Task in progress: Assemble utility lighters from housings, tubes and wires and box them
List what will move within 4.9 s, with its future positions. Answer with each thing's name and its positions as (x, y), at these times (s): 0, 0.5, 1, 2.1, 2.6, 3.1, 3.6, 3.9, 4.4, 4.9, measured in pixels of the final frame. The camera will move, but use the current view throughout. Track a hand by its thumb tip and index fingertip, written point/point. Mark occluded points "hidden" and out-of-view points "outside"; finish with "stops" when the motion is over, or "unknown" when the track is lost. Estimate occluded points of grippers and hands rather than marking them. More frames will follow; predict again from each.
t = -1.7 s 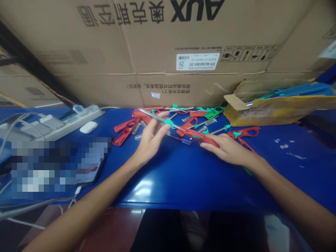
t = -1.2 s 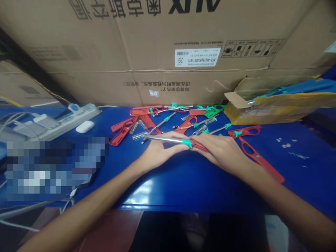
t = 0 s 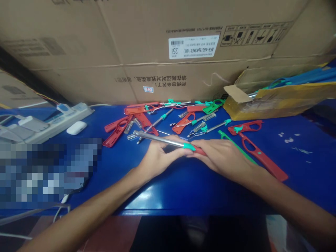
red utility lighter with metal tube: (194, 148) (193, 141) (207, 135) (202, 130) (127, 159) (162, 152) (164, 151) (161, 150) (159, 148) (157, 151)
left hand: (190, 151)/(192, 148) (190, 142)/(188, 152) (202, 158)/(200, 159) (197, 153)/(193, 157) (133, 157)/(147, 156) (164, 158)/(174, 154) (164, 158)/(176, 154) (160, 159)/(171, 157) (159, 162)/(170, 157) (166, 162)/(177, 158)
right hand: (192, 155)/(192, 151) (191, 146)/(188, 128) (210, 127)/(206, 128) (195, 136)/(194, 131) (314, 163)/(317, 150) (312, 164)/(305, 163) (309, 155)/(323, 150) (205, 170)/(195, 169) (183, 187)/(176, 193) (184, 186)/(179, 192)

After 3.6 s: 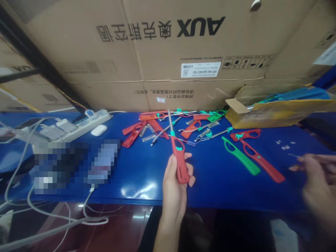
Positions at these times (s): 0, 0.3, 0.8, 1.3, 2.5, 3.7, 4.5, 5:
red utility lighter with metal tube: (177, 150) (175, 149) (174, 147) (172, 149) (159, 151) (151, 150) (177, 144) (178, 143)
screwdriver with purple handle: (187, 142) (187, 142) (187, 142) (187, 142) (187, 142) (187, 142) (240, 177) (235, 171)
left hand: (177, 155)/(187, 153) (175, 156)/(183, 156) (175, 157)/(182, 155) (180, 158)/(188, 156) (169, 160)/(175, 154) (170, 158)/(166, 150) (185, 156)/(188, 152) (190, 157)/(188, 150)
right hand: (297, 157)/(308, 153) (211, 164)/(204, 163) (193, 179)/(189, 183) (194, 178)/(191, 183) (190, 181)/(183, 172) (189, 153)/(185, 148) (254, 178)/(252, 174) (246, 172)/(242, 169)

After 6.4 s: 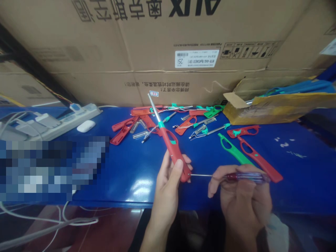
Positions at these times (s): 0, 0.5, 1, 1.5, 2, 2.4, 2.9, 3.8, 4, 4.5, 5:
red utility lighter with metal tube: (169, 140) (170, 139) (165, 138) (165, 138) (163, 138) (166, 137) (162, 137) stops
screwdriver with purple handle: (232, 176) (228, 175) (210, 175) (209, 175) (205, 170) (206, 173) (203, 171) stops
left hand: (182, 158)/(181, 149) (182, 159)/(178, 147) (171, 155)/(174, 150) (171, 153)/(174, 149) (170, 154)/(173, 149) (172, 155)/(172, 146) (168, 154)/(171, 148) (168, 154)/(170, 151) (168, 155)/(172, 154) (170, 154)/(172, 151) (168, 154)/(171, 151)
right hand: (246, 178)/(241, 168) (232, 174)/(238, 158) (220, 176)/(221, 165) (223, 174)/(223, 161) (212, 174)/(219, 154) (219, 172)/(218, 154) (213, 171)/(218, 150) (216, 173)/(221, 151) (218, 171)/(220, 152) (218, 172)/(219, 153) (215, 172)/(217, 152)

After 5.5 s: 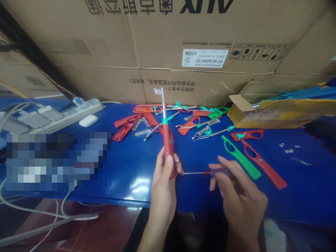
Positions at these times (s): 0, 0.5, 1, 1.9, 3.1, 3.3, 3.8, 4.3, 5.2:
red utility lighter with metal tube: (167, 137) (168, 137) (166, 137) (167, 138) (167, 137) (167, 137) (166, 137) (168, 138) (191, 92)
screwdriver with purple handle: (208, 173) (208, 173) (208, 174) (207, 175) (209, 176) (206, 176) (208, 175) (210, 174) (209, 156)
left hand: (172, 153)/(174, 150) (173, 153)/(174, 150) (171, 153)/(173, 148) (171, 153)/(173, 150) (173, 152)/(169, 145) (172, 153)/(172, 148) (170, 151)/(166, 144) (171, 153)/(168, 146) (195, 114)/(193, 100)
right hand: (218, 172)/(218, 157) (210, 173)/(220, 153) (215, 172)/(218, 160) (214, 175)/(215, 168) (213, 173)/(217, 174) (216, 175)/(212, 172) unknown

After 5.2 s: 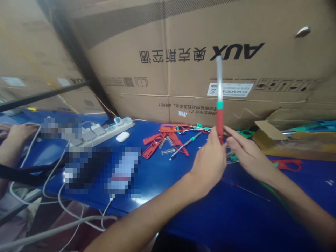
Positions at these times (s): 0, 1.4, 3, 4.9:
red utility lighter with metal tube: (220, 120) hidden hidden outside
left hand: (225, 142)/(221, 127) (235, 173)/(235, 176) (234, 174)/(235, 177) (244, 201)/(241, 202)

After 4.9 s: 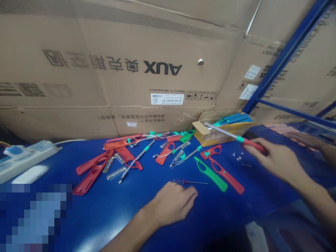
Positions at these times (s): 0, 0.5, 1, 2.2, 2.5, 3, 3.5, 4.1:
red utility lighter with metal tube: (247, 142) (233, 117) (239, 120) stops
green lighter housing half: (187, 136) (187, 136) (185, 137) (193, 139) (189, 139) (185, 130) (176, 163) (173, 159)
left hand: (194, 195)/(193, 197) (194, 194)/(193, 196) (176, 168)/(178, 169) (169, 164)/(170, 158) (176, 173)/(179, 168) (167, 157)/(168, 144) (176, 172)/(176, 160) (173, 168)/(171, 159)
right hand: (245, 145)/(248, 145) (231, 104)/(235, 106) (188, 133)/(186, 133) (188, 146)/(197, 150) (193, 146)/(196, 145) (195, 132)/(192, 132) (186, 155)/(184, 155) (182, 187)/(187, 178)

